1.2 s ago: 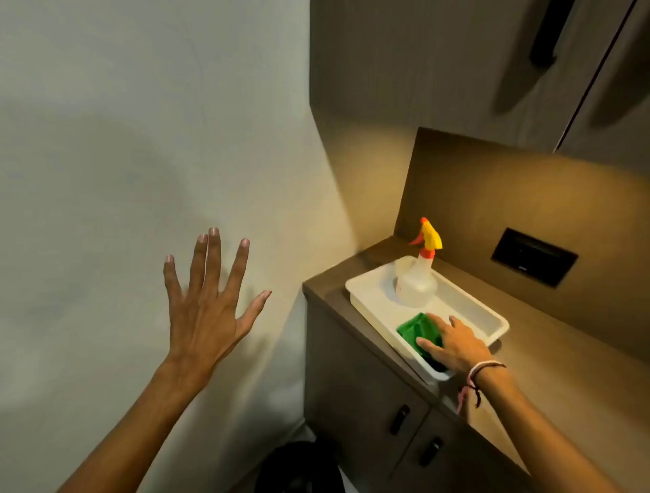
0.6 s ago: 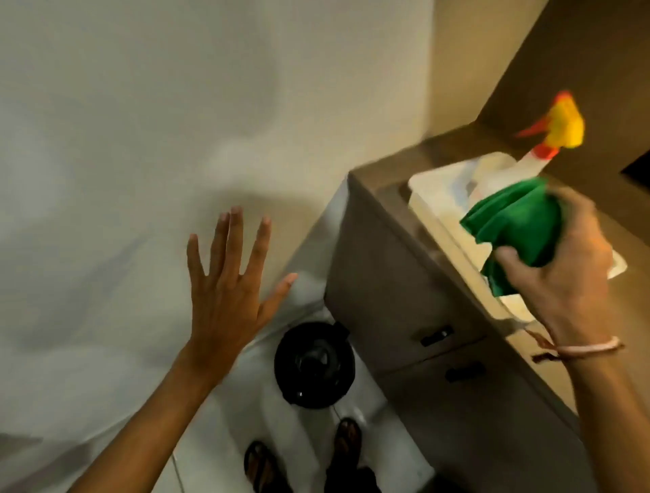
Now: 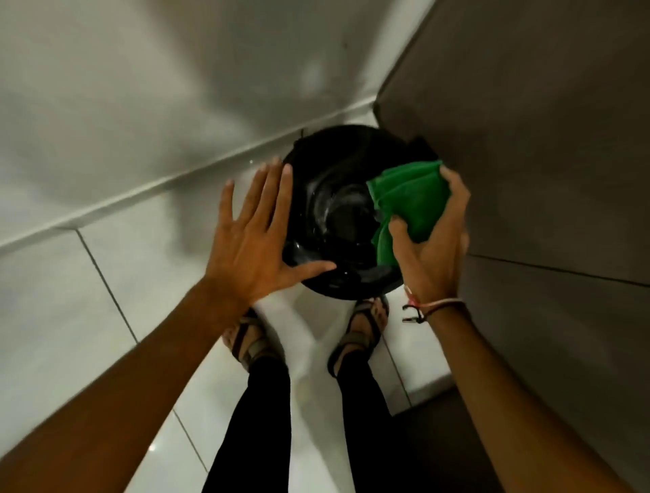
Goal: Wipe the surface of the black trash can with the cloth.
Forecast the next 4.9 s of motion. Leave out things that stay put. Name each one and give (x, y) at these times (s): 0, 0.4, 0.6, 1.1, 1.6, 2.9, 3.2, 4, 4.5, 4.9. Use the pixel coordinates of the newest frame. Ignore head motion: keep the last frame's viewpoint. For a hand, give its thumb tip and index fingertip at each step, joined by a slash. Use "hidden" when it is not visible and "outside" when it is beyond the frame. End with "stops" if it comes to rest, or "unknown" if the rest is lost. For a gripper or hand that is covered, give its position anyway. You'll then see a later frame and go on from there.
green cloth: (410, 206) (396, 193) (389, 181) (350, 215) (371, 238) (343, 192) (329, 168) (312, 227) (358, 242) (292, 191)
left hand: (333, 265)/(284, 171) (327, 268)/(289, 171) (334, 258)/(299, 148) (332, 250)/(293, 150) (328, 252)/(290, 151) (357, 196)/(335, 155) (363, 165)/(357, 121) (327, 221)/(297, 190) (370, 229)/(327, 231) (305, 183)/(291, 145)
right hand: (397, 219)/(439, 173) (364, 187)/(409, 154) (356, 177)/(396, 143) (321, 235)/(326, 194) (353, 259)/(353, 222) (382, 156)/(372, 127) (376, 151)/(376, 116) (356, 133)/(367, 97) (361, 133)/(370, 98) (364, 129)/(376, 94)

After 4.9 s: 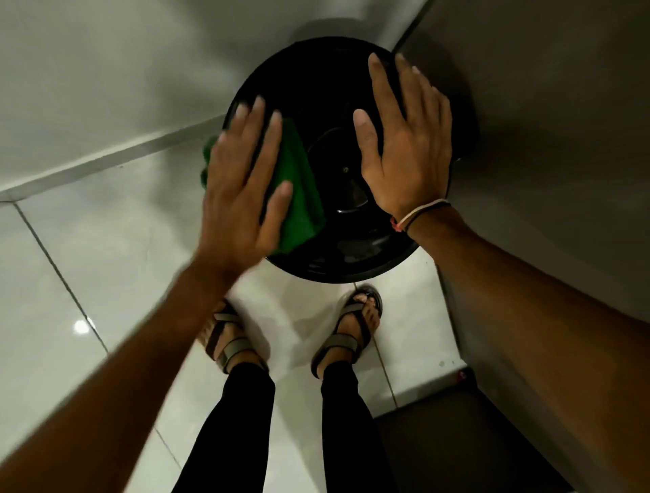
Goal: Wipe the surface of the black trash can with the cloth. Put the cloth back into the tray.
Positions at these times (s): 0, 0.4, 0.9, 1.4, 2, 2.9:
green cloth: (266, 186) (280, 112) (317, 236) (303, 109) (325, 208) hidden
left hand: (283, 177)/(266, 122) (305, 97)/(296, 41) (335, 233)/(301, 188) (319, 86)/(304, 38) (341, 196)/(312, 164) unknown
right hand: (367, 105)/(387, 57) (367, 104)/(386, 55) (365, 113)/(386, 56) (371, 108)/(379, 60) (373, 130)/(360, 140) unknown

